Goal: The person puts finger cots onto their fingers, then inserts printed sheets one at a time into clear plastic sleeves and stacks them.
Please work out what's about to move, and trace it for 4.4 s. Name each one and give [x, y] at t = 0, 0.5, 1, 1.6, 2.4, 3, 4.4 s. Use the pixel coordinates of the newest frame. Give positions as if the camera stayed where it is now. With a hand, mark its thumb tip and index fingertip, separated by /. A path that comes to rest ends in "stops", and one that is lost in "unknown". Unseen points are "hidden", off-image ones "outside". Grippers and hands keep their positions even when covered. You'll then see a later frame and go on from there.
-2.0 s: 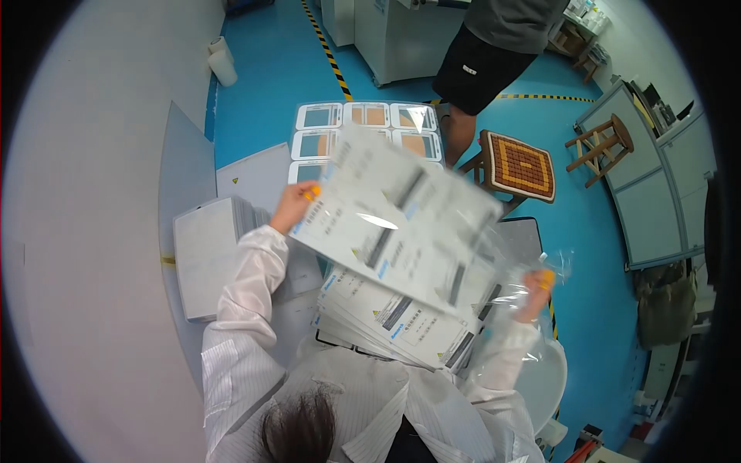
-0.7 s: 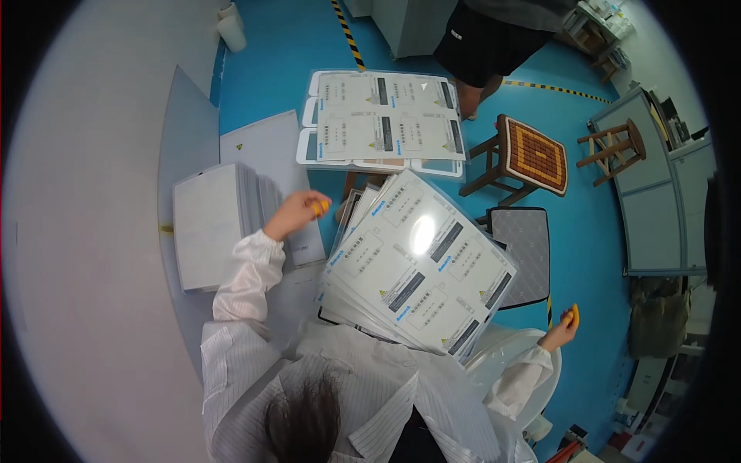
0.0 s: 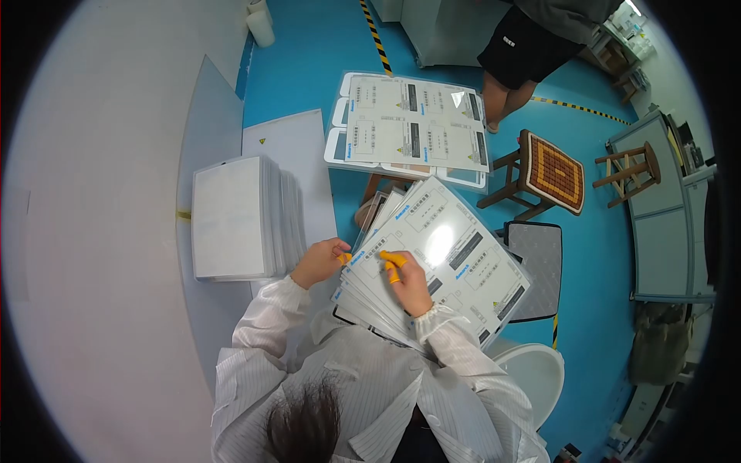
printed label sheet: [438, 263] [439, 258] [440, 256] [442, 255] [427, 240] [431, 107] [423, 115]
bunch of clear plastic films: hidden hidden hidden hidden [481, 267] [581, 318] [458, 271]
left hand: [343, 259]/[347, 251] [348, 258]/[357, 252] [348, 255]/[355, 251] [346, 259]/[355, 244] [367, 200]/[376, 195] [356, 114]/[358, 107] [350, 258]/[355, 251]
right hand: [391, 269]/[387, 256] [361, 268]/[371, 259] [363, 263]/[376, 254] [379, 259]/[377, 252] [500, 246]/[496, 243] [618, 378]/[613, 377] [353, 276]/[364, 267]

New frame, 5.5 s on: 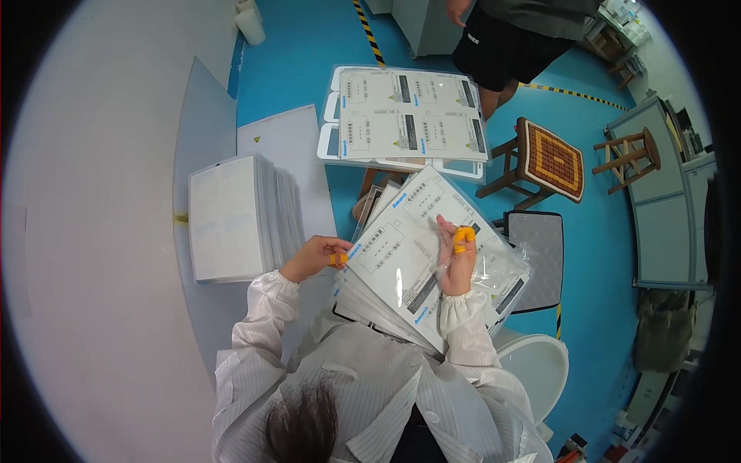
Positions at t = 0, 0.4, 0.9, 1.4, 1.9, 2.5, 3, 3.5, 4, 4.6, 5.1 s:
printed label sheet: [432, 253] [435, 251] [424, 166] [416, 113] [413, 114] [413, 114] [413, 114] [413, 114] [413, 114] [413, 114] hidden
printed label sheet: hidden hidden [453, 273] [453, 273] [453, 273] [438, 259] [435, 256] [438, 255] [436, 257] [444, 252] [421, 111]
bunch of clear plastic films: [486, 269] [485, 261] [558, 251] [570, 304] [476, 268] [456, 266] [466, 271] [469, 270] [489, 271] [510, 270] [587, 291]
left hand: [342, 260]/[354, 249] [374, 233]/[386, 221] [333, 150]/[340, 138] [342, 115]/[339, 108] [340, 257]/[344, 248] [343, 259]/[351, 254] [343, 260]/[351, 255] [343, 258]/[352, 254] [341, 262]/[353, 251] [376, 232]/[387, 223] [340, 129]/[344, 120]
right hand: [457, 232]/[454, 229] [434, 235]/[429, 234] [595, 323]/[591, 327] [619, 355]/[613, 353] [378, 270]/[377, 264] [346, 281]/[358, 268] [360, 270]/[373, 261] [364, 268]/[376, 260] [418, 244]/[416, 238] [486, 239]/[479, 245] [610, 359]/[603, 361]

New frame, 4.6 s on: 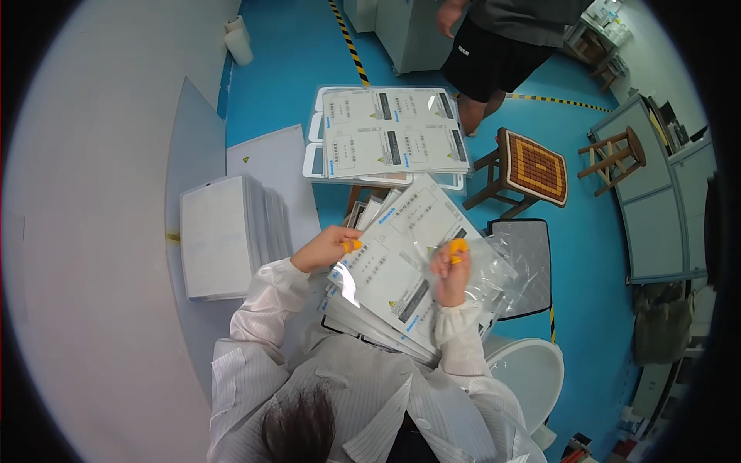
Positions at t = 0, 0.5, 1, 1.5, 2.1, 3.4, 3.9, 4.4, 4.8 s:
printed label sheet: [421, 262] [398, 129] stops
printed label sheet: hidden [424, 277] [424, 277] [418, 271] [419, 273] [424, 266] [419, 268] [423, 263] [401, 178]
bunch of clear plastic films: [489, 275] [573, 292] [547, 316] [452, 252] [472, 259] [467, 268] [467, 259] [474, 255] [536, 248]
left hand: [356, 245]/[367, 237] [321, 150]/[325, 140] [331, 181]/[333, 172] [326, 277]/[333, 270] [325, 285]/[331, 279] [341, 272]/[346, 263] [335, 272]/[344, 262] [363, 244]/[374, 233] [315, 174]/[321, 166]
right hand: [463, 247]/[456, 254] [603, 357]/[595, 359] [605, 336]/[593, 326] [365, 261]/[369, 261] [395, 251]/[395, 255] [364, 274]/[376, 267] [396, 258]/[396, 253] [432, 247]/[427, 251] [594, 299]/[585, 307]

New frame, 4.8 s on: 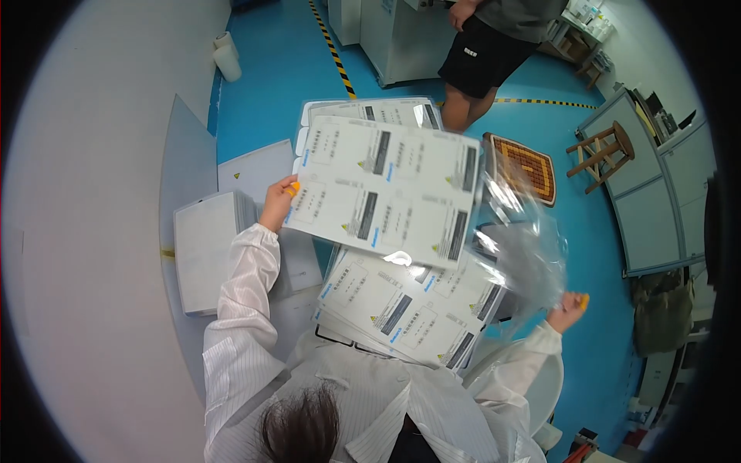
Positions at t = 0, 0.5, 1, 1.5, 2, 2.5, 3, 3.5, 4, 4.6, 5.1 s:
printed label sheet: [383, 189] [382, 143] stops
printed label sheet: [410, 297] [410, 297] [410, 297] [396, 276] [396, 274] [399, 272] [402, 271] [404, 271] [422, 274] [421, 271] [422, 266]
bunch of clear plastic films: [523, 249] [540, 319] [460, 293] [453, 285] [441, 286] [437, 288] [439, 288] [439, 288] [447, 282] [467, 289] [464, 299]
left hand: [300, 188]/[306, 180] [306, 153]/[305, 148] [316, 269]/[324, 263] [322, 278]/[327, 272] [324, 279]/[329, 271] [325, 278]/[329, 270] [329, 276]/[332, 269] [331, 273]/[335, 264] [329, 279]/[338, 264] [340, 277]/[344, 260] [332, 277]/[340, 259]
right hand: [586, 295]/[577, 303] [617, 359]/[616, 344] [368, 296]/[365, 288] [359, 277]/[362, 269] [338, 290]/[350, 280] [327, 307]/[339, 292] [329, 305]/[339, 291] [335, 300]/[342, 292] [363, 280]/[362, 278] [408, 263]/[407, 259] [421, 258]/[419, 258]

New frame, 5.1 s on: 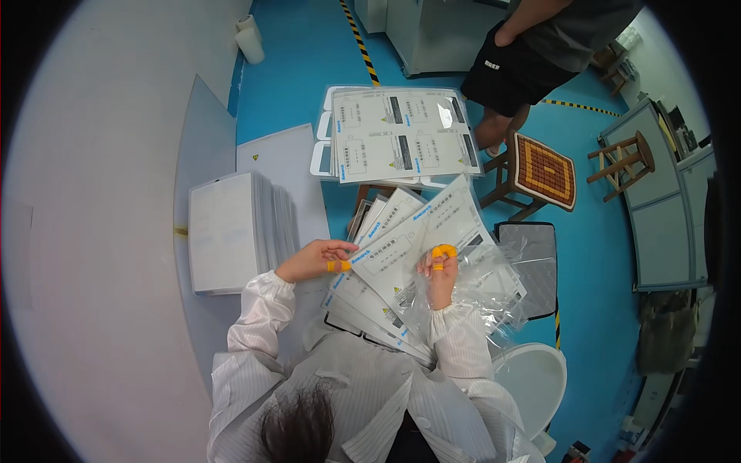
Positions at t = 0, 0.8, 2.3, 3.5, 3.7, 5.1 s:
printed label sheet: [438, 262] [406, 171] [403, 133] stops
printed label sheet: hidden [425, 292] [421, 272] [424, 267] stops
bunch of clear plastic films: [477, 299] [549, 280] [483, 295] [453, 290] [451, 295] [488, 296]
left hand: [345, 266]/[355, 247] [320, 166]/[325, 155] [336, 275]/[337, 263] [341, 269]/[351, 262] stops
right hand: [437, 252]/[435, 252] [596, 325]/[595, 325] [394, 253]/[394, 243] [339, 297]/[351, 283] [347, 290]/[360, 277] [477, 259]/[474, 257]

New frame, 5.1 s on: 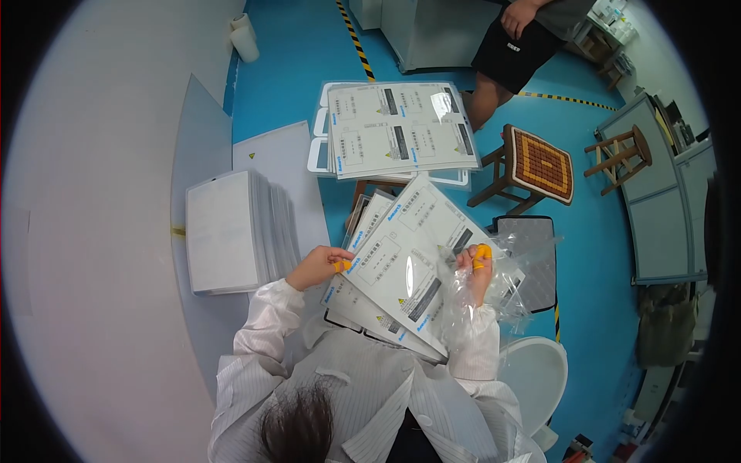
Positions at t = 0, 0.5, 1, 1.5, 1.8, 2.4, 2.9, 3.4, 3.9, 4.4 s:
printed label sheet: [428, 262] [432, 257] [403, 117] [406, 133] stops
bunch of clear plastic films: [489, 289] [496, 280] [574, 331] [538, 305] [495, 288] [472, 305] [451, 274] [448, 267] [455, 264] [459, 272]
left hand: [345, 265]/[354, 257] [384, 227]/[394, 212] [330, 140]/[331, 131] [339, 176]/[345, 171] [352, 252]/[354, 241] [352, 271]/[348, 259] [338, 272]/[334, 261] [348, 257]/[351, 253] [357, 259]/[361, 253] [359, 270]/[373, 251]
right hand: [477, 252]/[474, 250] [493, 253]/[488, 254] [613, 355]/[612, 354] [557, 309]/[556, 297] [470, 293]/[459, 284] [403, 279]/[396, 270] [377, 267]/[372, 261] [350, 282]/[363, 271] [364, 271]/[377, 262] [373, 276]/[376, 273]

